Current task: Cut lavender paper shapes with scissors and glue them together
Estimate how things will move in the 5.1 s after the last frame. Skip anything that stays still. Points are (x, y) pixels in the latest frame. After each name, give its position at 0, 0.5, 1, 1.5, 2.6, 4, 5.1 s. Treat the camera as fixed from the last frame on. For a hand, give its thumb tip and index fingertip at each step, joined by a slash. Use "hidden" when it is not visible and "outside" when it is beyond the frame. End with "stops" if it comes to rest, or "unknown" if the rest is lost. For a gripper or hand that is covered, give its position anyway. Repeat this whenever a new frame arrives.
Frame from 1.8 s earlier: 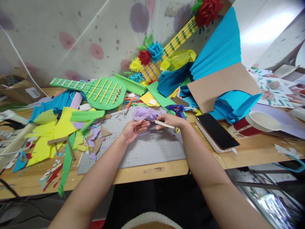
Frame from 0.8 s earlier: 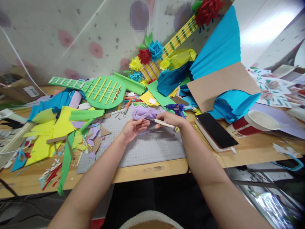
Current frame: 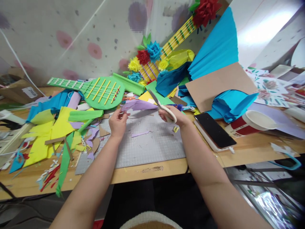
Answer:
white-handled scissors: (161, 106) (157, 106) (152, 111) (145, 120) (145, 119) (153, 119) (158, 121)
lavender paper sheet: (139, 105) (145, 109) (135, 107) (120, 101) (120, 103) (128, 101) (140, 106)
left hand: (127, 112)/(127, 110) (138, 118)/(139, 112) (140, 117)/(138, 115) (133, 114)/(130, 113) (132, 115)/(131, 114) (133, 115)/(131, 117) (137, 117)/(136, 116)
right hand: (158, 112)/(162, 116) (145, 114)/(150, 112) (144, 116)/(150, 114) (142, 127)/(148, 120) (143, 122)/(149, 119) (150, 125)/(155, 124) (156, 128)/(161, 126)

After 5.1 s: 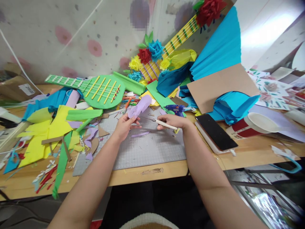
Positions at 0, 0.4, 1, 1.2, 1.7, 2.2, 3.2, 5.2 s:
white-handled scissors: (159, 122) (159, 121) (158, 123) (158, 123) (156, 122) (156, 122) (156, 122) (163, 103)
lavender paper sheet: (141, 106) (144, 101) (150, 109) (150, 110) (149, 108) (150, 108) (151, 107) (153, 106)
left hand: (137, 117)/(137, 116) (139, 118)/(136, 119) (140, 118)/(137, 122) (138, 118)/(137, 121) (137, 117)/(137, 120) (136, 117)/(137, 119) (136, 118)/(138, 118) (145, 122)/(143, 123)
right hand: (157, 129)/(162, 126) (156, 128)/(162, 126) (156, 129)/(164, 127) (155, 129)/(164, 128) (153, 129)/(160, 127) (153, 129)/(160, 126) (153, 128)/(160, 127) (151, 112)/(156, 108)

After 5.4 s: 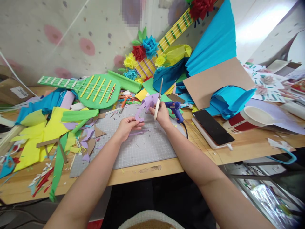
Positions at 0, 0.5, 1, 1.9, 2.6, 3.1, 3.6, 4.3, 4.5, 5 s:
white-handled scissors: (159, 101) (160, 100) (154, 103) (160, 104) (154, 107) (149, 111) (147, 119) (149, 122) stops
lavender paper sheet: (150, 102) (134, 95) (134, 100) stops
curved lavender paper cutout: (139, 114) (99, 107) (102, 105) (147, 111) (143, 114) (139, 118) (133, 117) (136, 119) stops
left hand: (141, 121)/(139, 122) (108, 111)/(107, 112) (107, 109)/(108, 112) (141, 125)/(141, 121) (105, 130)/(107, 127) (135, 118)/(134, 118) (126, 116)/(123, 115) (128, 118)/(125, 118) stops
right hand: (149, 108)/(155, 106) (148, 108)/(153, 104) (144, 110)/(149, 108) (149, 111)/(155, 109) (147, 114)/(152, 112) (143, 119)/(149, 116) (147, 124)/(153, 122) (147, 128)/(155, 125) stops

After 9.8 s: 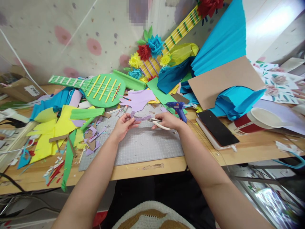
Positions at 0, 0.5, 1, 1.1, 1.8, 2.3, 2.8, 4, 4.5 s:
curved lavender paper cutout: (141, 118) (141, 117) (141, 118) (141, 118) (142, 118) (141, 118) (140, 116) (135, 126) (136, 126)
left hand: (137, 118)/(131, 118) (136, 118)/(131, 118) (136, 118)/(131, 118) (136, 118)/(132, 118) (136, 118)/(132, 118) (136, 118)/(131, 118) (134, 118)/(131, 117) (135, 117)/(137, 115) (135, 118)/(137, 115)

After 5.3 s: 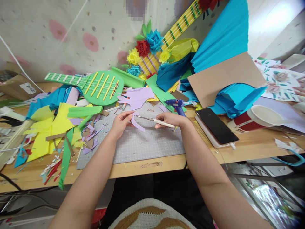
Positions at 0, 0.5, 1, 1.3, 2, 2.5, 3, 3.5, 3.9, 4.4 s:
curved lavender paper cutout: (136, 124) (136, 124) (134, 124) (134, 123) (136, 124) (137, 124) (139, 123) (141, 119) (140, 117) (139, 115)

